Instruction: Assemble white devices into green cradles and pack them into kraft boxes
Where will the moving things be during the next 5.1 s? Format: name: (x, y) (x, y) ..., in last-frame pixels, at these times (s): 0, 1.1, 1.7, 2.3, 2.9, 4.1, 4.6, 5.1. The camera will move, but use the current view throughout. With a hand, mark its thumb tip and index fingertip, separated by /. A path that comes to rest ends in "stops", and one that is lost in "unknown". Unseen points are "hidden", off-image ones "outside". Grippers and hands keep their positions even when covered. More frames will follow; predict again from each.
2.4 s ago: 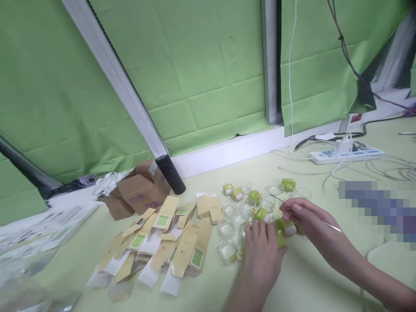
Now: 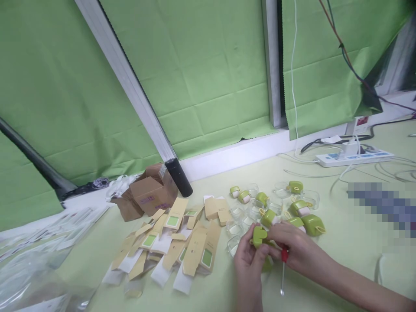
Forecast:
metal pry tool with red grip: (284, 258) (287, 219) (296, 217) (290, 243) (285, 244) (288, 230) (281, 251) (282, 241)
green cradle: (259, 236) (258, 277) (256, 286) stops
green cradle: (266, 263) (267, 265) (247, 224) (245, 241) (247, 252) (236, 238) (249, 245) (254, 243)
white device: hidden (269, 263) (248, 222) (254, 249) (256, 254) hidden hidden hidden
left hand: (266, 244)/(256, 227) (267, 275)/(262, 255) (256, 232)/(239, 218) (247, 245)/(248, 231) (262, 253)/(250, 244) (223, 227)/(232, 222) (237, 231)/(245, 227) (242, 236)/(245, 228)
right hand: (264, 247)/(270, 257) (274, 212)/(264, 219) (279, 216)/(274, 214) (274, 244)/(276, 250) (272, 246)/(278, 255) (274, 226)/(269, 226) (270, 253)/(263, 260) (267, 236)/(269, 250)

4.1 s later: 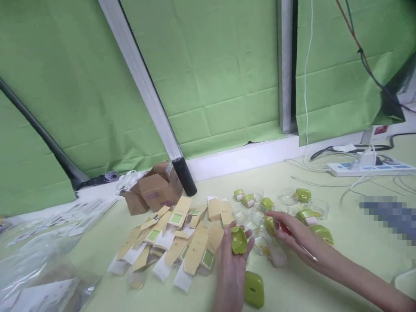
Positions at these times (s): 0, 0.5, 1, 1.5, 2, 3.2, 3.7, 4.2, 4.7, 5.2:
metal pry tool with red grip: (292, 237) (285, 258) (286, 248) (293, 245) (292, 259) (300, 245) (292, 266) (283, 235) (289, 242) (296, 251)
green cradle: (239, 240) (252, 248) (257, 247) (266, 253) (260, 246) (242, 250) (258, 249) (230, 262) (229, 266) (227, 270)
green cradle: (239, 194) (239, 194) (239, 194) (239, 194) (239, 194) (239, 194) (239, 194) (239, 194) (238, 195) (247, 216)
left hand: (226, 228)/(235, 224) (240, 233)/(248, 231) (245, 238)/(248, 231) (255, 242)/(259, 239) (259, 247)/(256, 245) (230, 238)/(234, 239) (253, 254)/(251, 246) (228, 262)/(228, 259) unknown
right hand: (278, 232)/(273, 231) (273, 259)/(265, 266) (271, 241)/(272, 256) (273, 226)/(281, 256) (268, 254)/(272, 264) (275, 229)/(276, 242) (263, 267)/(276, 274) (268, 246)/(278, 252) (234, 192)/(234, 186) (256, 236)/(241, 204)

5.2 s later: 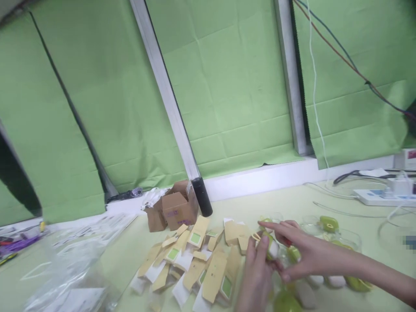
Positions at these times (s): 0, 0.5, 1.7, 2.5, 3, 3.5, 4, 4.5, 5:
metal pry tool with red grip: (324, 283) (335, 295) (336, 281) (320, 281) (318, 277) (321, 279) (324, 278) (312, 259) (305, 234)
green cradle: (267, 240) (276, 268) (292, 276) (285, 263) (290, 270) (294, 280) (296, 277) (268, 267) (264, 288)
white device: (273, 249) (284, 279) (306, 279) hidden hidden hidden hidden outside outside
pinkish-white device: (303, 260) (303, 260) (303, 260) (303, 260) (303, 260) (303, 260) (303, 260) (304, 270) (304, 284)
right hand: (278, 260)/(261, 226) (316, 293)/(310, 299) (315, 291)/(324, 281) (291, 276)/(287, 274) (291, 273)/(294, 284) (292, 279)/(295, 288) (297, 279)/(302, 290) (294, 263)/(294, 268) (291, 249)/(304, 252)

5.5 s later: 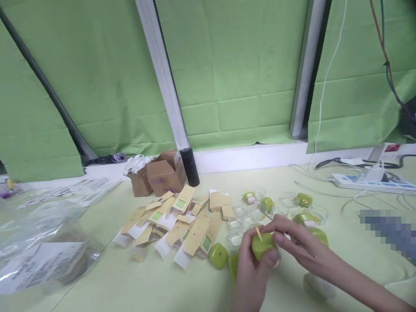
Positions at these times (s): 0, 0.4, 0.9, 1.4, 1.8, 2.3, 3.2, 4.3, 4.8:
metal pry tool with red grip: (296, 243) (305, 292) (297, 280) (292, 274) (298, 273) (296, 259) (290, 227) (298, 214) (302, 213)
green cradle: (263, 246) (250, 264) (250, 264) (249, 268) (254, 271) (251, 266) (250, 264) (225, 281) (226, 291)
pinkish-white device: (274, 258) (254, 276) (260, 274) (259, 276) (266, 282) (260, 277) (270, 222) (267, 225) (267, 225)
left hand: (267, 247)/(254, 224) (243, 254)/(249, 254) (249, 261)/(245, 251) (253, 263)/(244, 253) (270, 273)/(243, 254) (263, 258)/(239, 248) (240, 258)/(242, 251) (228, 284)/(224, 265) (288, 272)/(269, 252)
right hand: (272, 232)/(264, 235) (295, 298)/outside (291, 284)/outside (297, 279)/(318, 301) (302, 266)/(321, 288) (300, 259)/(316, 279) (274, 234)/(270, 228) (289, 230)/(283, 224) (299, 232)/(298, 232)

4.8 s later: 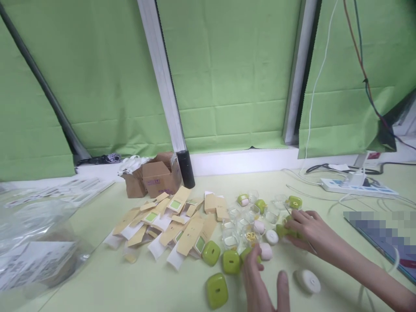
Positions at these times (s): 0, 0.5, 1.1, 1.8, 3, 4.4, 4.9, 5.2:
metal pry tool with red grip: (291, 214) (292, 251) (290, 272) (292, 270) (297, 249) (272, 241) (319, 222) (327, 238)
green cradle: (217, 290) (217, 290) (217, 290) (217, 290) (217, 290) (217, 290) (217, 290) (209, 284)
green cradle: (286, 231) (271, 268) (245, 268) (246, 270) (248, 258) (240, 258) (233, 267) (229, 273)
pinkish-white device: hidden (282, 277) (253, 280) (257, 280) (261, 260) hidden (284, 250) (284, 250)
left hand: (277, 269)/(260, 251) (274, 274)/(262, 251) (242, 264)/(242, 255) (247, 265)/(241, 256) (253, 254)/(243, 244) (233, 260)/(218, 248) unknown
right hand: (289, 232)/(287, 232) (279, 277)/(272, 263) (282, 259)/(303, 298) (285, 254)/(310, 291) (279, 265)/(291, 262) (257, 249)/(258, 252) (298, 230)/(312, 232) (308, 244)/(315, 241)

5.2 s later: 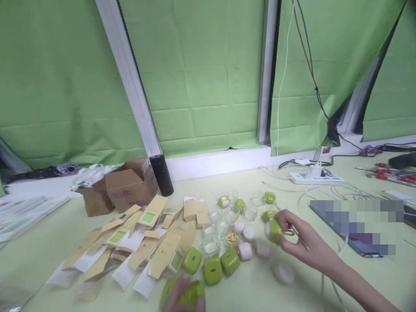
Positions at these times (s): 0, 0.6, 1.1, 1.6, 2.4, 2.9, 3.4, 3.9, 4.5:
metal pry tool with red grip: (296, 231) (260, 275) (258, 270) (257, 265) (279, 229) (252, 257) (263, 262) (258, 265) (259, 269)
green cradle: (188, 307) (171, 297) stops
green cradle: (208, 289) (198, 308) stops
green cradle: (275, 231) (218, 276) (216, 284) (220, 276) (226, 267) (227, 267) (238, 271) (234, 274) (230, 277)
white device: (268, 231) (222, 291) (227, 292) (234, 284) (268, 230) (266, 236) stops
right hand: (281, 240)/(287, 237) (250, 255)/(271, 286) (251, 255)/(266, 277) (255, 245)/(270, 268) (266, 240)/(271, 242) (232, 272)/(231, 278) (240, 275)/(243, 276) (237, 279)/(242, 286) (236, 285)/(236, 282)

